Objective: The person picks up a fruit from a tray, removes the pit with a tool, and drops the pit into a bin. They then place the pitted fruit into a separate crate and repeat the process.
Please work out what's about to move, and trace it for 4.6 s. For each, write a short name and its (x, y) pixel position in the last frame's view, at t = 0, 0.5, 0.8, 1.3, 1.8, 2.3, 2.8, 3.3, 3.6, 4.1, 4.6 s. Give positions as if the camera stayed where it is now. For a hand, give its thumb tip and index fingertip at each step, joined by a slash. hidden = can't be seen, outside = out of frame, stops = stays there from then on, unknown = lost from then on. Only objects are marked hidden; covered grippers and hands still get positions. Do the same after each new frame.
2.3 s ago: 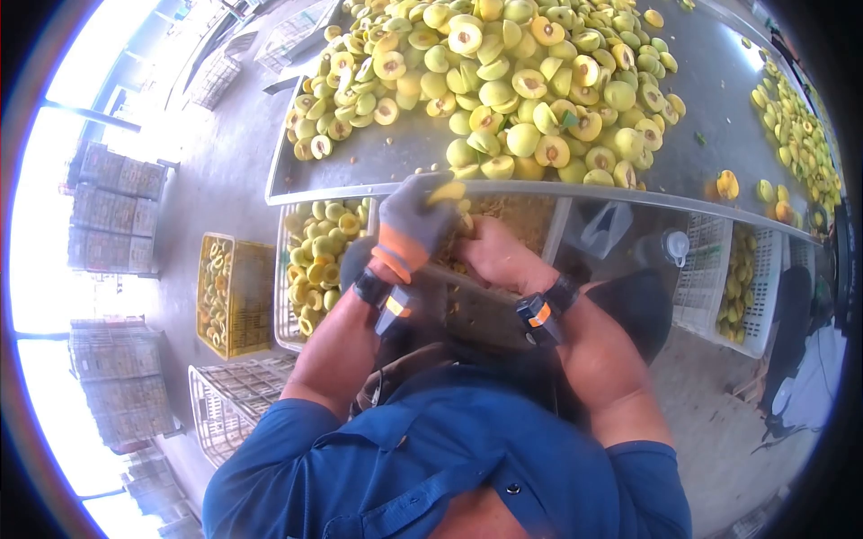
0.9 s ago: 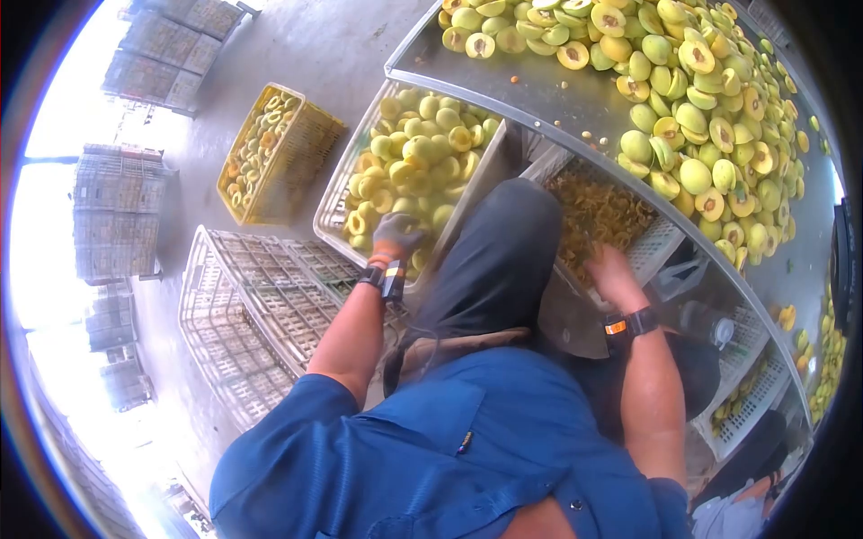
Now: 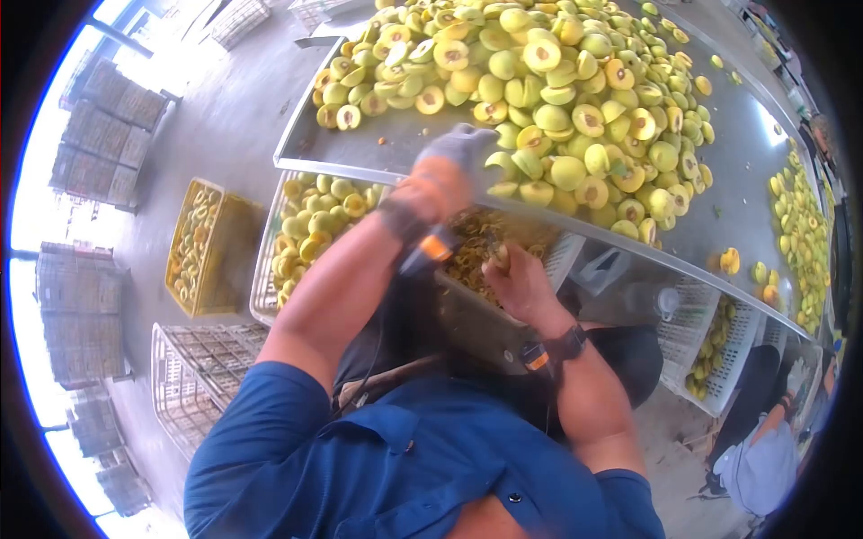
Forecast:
metal pitting tool: (498, 252) (530, 222) (523, 234) (544, 225) (514, 244) (502, 244) (499, 258) (488, 269) (489, 268) (484, 273) (478, 270)
yellow-green peach half: (496, 166) (492, 180) (496, 197) (493, 207) (480, 206) (484, 219) (480, 221) (398, 193) (311, 257) hidden hidden
left hand: (494, 169)/(494, 135) (488, 169)/(505, 164) (505, 209)/(513, 182) (500, 221)/(515, 187) (495, 217)/(496, 191) (488, 224)/(494, 195) (485, 221)/(487, 192) (389, 176)/(396, 173) (313, 262)/(316, 255) (322, 284)/(319, 288) (326, 294)/(326, 289)
right hand: (490, 268)/(498, 262) (512, 244)/(508, 239) (508, 250)/(499, 241) (522, 238)/(514, 237) (502, 258)/(506, 248) (493, 255)/(493, 248) (482, 277)/(485, 286) (482, 284)/(487, 287) (481, 284)/(489, 285) (478, 287)/(487, 283) (472, 286)/(481, 277)

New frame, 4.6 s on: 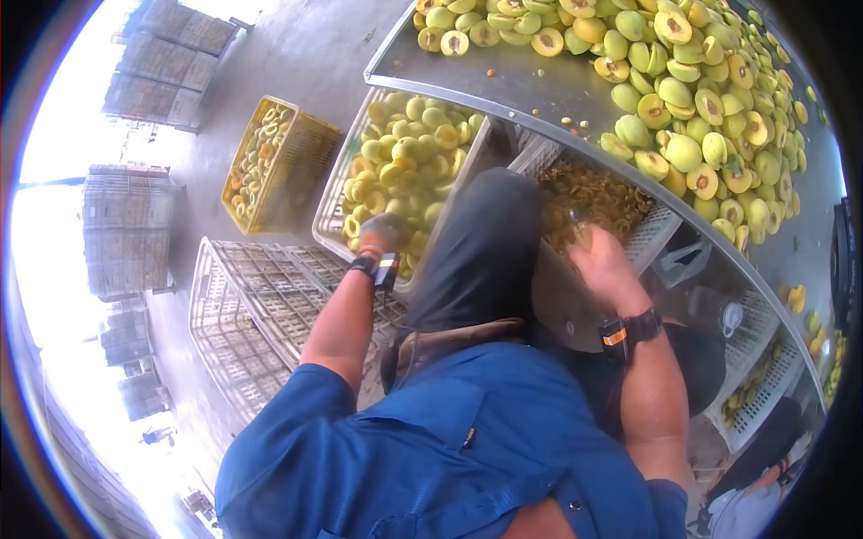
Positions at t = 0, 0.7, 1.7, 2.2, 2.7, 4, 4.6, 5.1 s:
metal pitting tool: (580, 230) (589, 231) (652, 210) (630, 205) (619, 209) (583, 241) (595, 248) (586, 247)
yellow-green peach half: (632, 131) (632, 131) (628, 170) (620, 173) (614, 177) (578, 190) (401, 151) hidden
left hand: (401, 226)/(402, 219) (531, 97)/(536, 76) (634, 173)/(641, 155) (627, 178)/(629, 153) (617, 170)/(624, 154) (589, 181)/(592, 170) (392, 144)/(391, 131) (385, 206)/(382, 207)
right hand: (572, 246)/(580, 238) (581, 245)/(588, 241) (631, 227)/(618, 225) (614, 218)/(605, 210) (602, 228)/(590, 221) (564, 258)/(561, 257) (584, 263)/(589, 269) (579, 264)/(583, 263)

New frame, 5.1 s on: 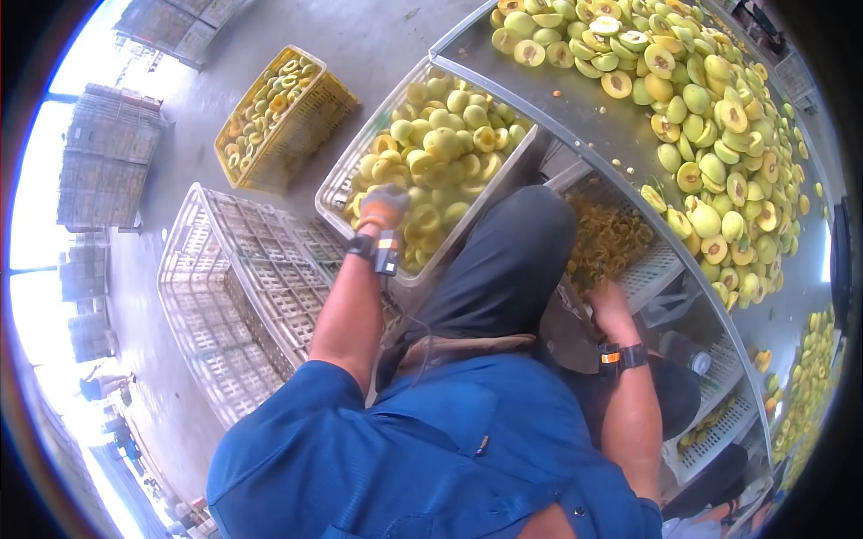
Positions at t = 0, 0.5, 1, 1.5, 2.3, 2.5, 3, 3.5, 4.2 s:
metal pitting tool: (597, 279) (600, 279) (597, 270) (596, 276) (586, 263) (587, 264) (580, 270) (579, 264) (580, 258)
left hand: (410, 194)/(404, 193) (418, 189)/(408, 187) (434, 212)/(426, 206) (445, 164)/(444, 154) (407, 190)/(412, 167) (389, 195)/(391, 177) (324, 184)/(315, 180) (344, 181)/(337, 172) (377, 151)/(364, 138)
right hand: (589, 293)/(590, 292) (592, 292)/(596, 291) (592, 279)/(597, 276) (589, 287)/(595, 283) (581, 278)/(586, 276) (580, 280)/(586, 279) (580, 281)/(583, 281) (577, 278)/(580, 277) (575, 272)/(580, 271)

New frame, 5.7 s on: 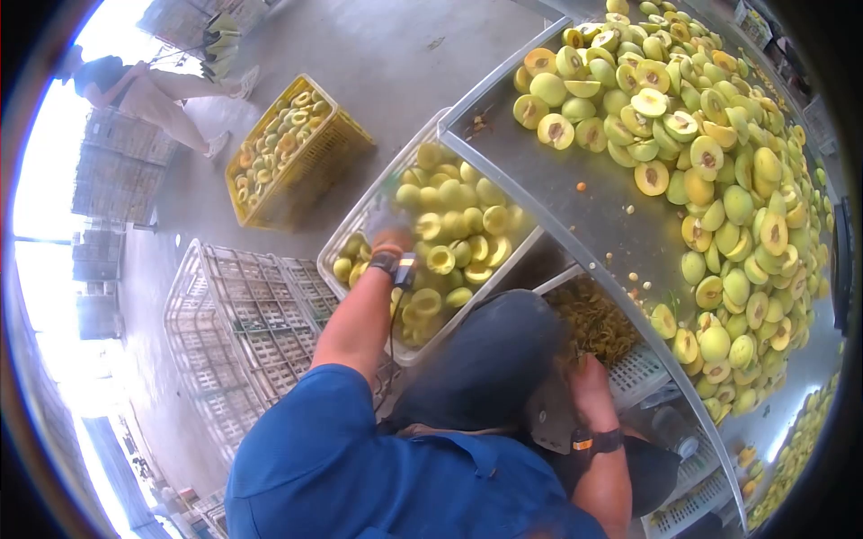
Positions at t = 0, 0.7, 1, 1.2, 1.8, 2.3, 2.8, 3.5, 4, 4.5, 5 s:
metal pitting tool: (574, 354) (570, 355) (584, 353) (573, 357) (596, 383) (611, 371) (663, 381) (649, 414) (636, 397) (628, 430) (621, 433)
yellow-green peach half: hidden hidden hidden hidden hidden (713, 157) (698, 285) (662, 383) (655, 389) (635, 392) (637, 394)
left hand: (405, 205)/(385, 188) (437, 229)/(425, 212) (458, 229)/(440, 209) (463, 256)/(449, 227) (557, 151)/(550, 117) (721, 155)/(718, 117) (704, 295)/(709, 265) (659, 395)/(667, 365) (644, 402)/(652, 378) (648, 378)/(658, 364) (649, 385)/(661, 374)
right hand: (569, 367)/(578, 366) (563, 371)/(573, 369) (573, 366)/(583, 358) (563, 374)/(574, 367) (586, 394)/(596, 386) (600, 386)/(611, 379) (649, 388)/(647, 378) (637, 423)/(642, 410) (620, 405)/(619, 389) (601, 442)/(598, 450) (593, 447)/(598, 453)

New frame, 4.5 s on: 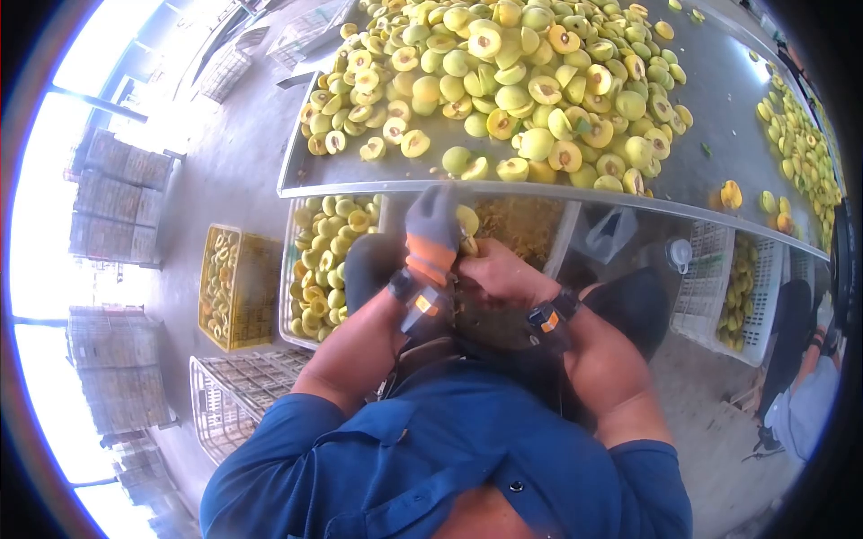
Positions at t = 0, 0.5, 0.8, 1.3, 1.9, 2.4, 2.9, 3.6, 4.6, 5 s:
metal pitting tool: (468, 243) (467, 250) (482, 247) (471, 254) (465, 254) (456, 249) (451, 229) (485, 228) (475, 229) (474, 235)
yellow-green peach half: (465, 221) (470, 222) (400, 210) hidden hidden hidden hidden hidden hidden hidden
yellow-green peach half: (372, 150) (372, 150) (372, 150) (372, 150) (372, 150) (372, 150) (377, 145) (454, 208) (467, 220) (464, 210)
left hand: (458, 202)/(460, 189) (468, 207)/(474, 193) (390, 197)/(387, 178) (311, 302)/(309, 302) (286, 292)/(286, 295) (273, 208)/(268, 201) (382, 155)/(376, 134) (457, 212)/(452, 183) (455, 195)/(460, 183) (453, 186)/(459, 182)
right hand: (454, 267)/(461, 276) (456, 278)/(468, 279) (472, 262)/(483, 269) (465, 271)/(475, 277) (460, 267)/(468, 271) (448, 264)/(461, 264) (443, 240)/(453, 236) (474, 240)/(480, 227) (458, 243)/(451, 231) (458, 252)/(460, 265)

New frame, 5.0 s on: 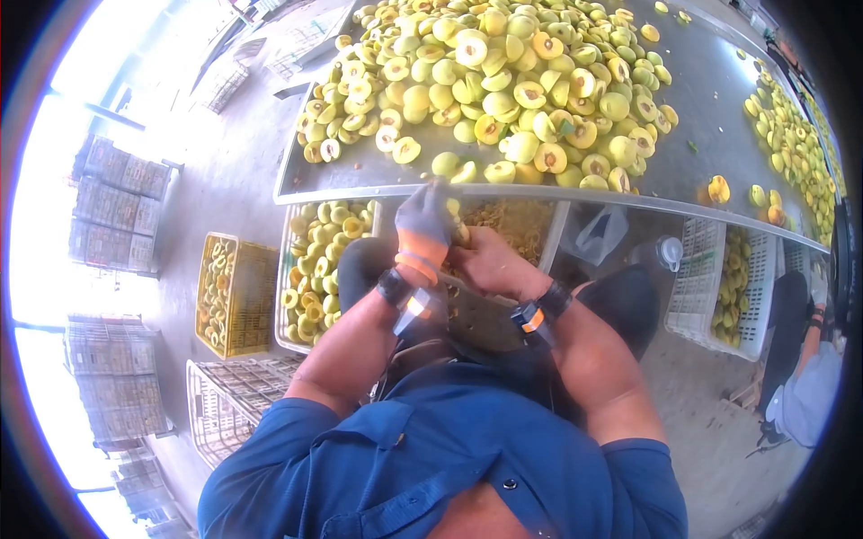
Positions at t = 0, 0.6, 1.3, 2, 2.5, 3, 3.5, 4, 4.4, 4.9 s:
metal pitting tool: (461, 233) (453, 244) (469, 249) (474, 258) (466, 251) (445, 241) (442, 213) (468, 218) (469, 215) (461, 217)
yellow-green peach half: (452, 210) (457, 218) (286, 302) (285, 298) hidden hidden hidden hidden hidden hidden
yellow-green peach half: (387, 139) (387, 139) (387, 139) (387, 139) (387, 139) (392, 132) (416, 172) (452, 202) (454, 198) (447, 203)
left hand: (441, 187)/(447, 185) (456, 210)/(462, 187) (284, 306)/(281, 301) (286, 296)/(287, 297) (261, 237)/(260, 235) (394, 142)/(388, 123) (414, 165)/(417, 153) (450, 200)/(454, 184) (451, 192)/(457, 179) (439, 184)/(441, 175)
right hand: (445, 250)/(449, 263) (442, 266)/(454, 274) (463, 264)/(470, 268) (470, 270)/(478, 273) (461, 268)/(474, 266) (436, 253)/(449, 248) (427, 225)/(426, 223) (454, 233)/(448, 226) (451, 235)/(448, 242) (449, 231)/(452, 230)

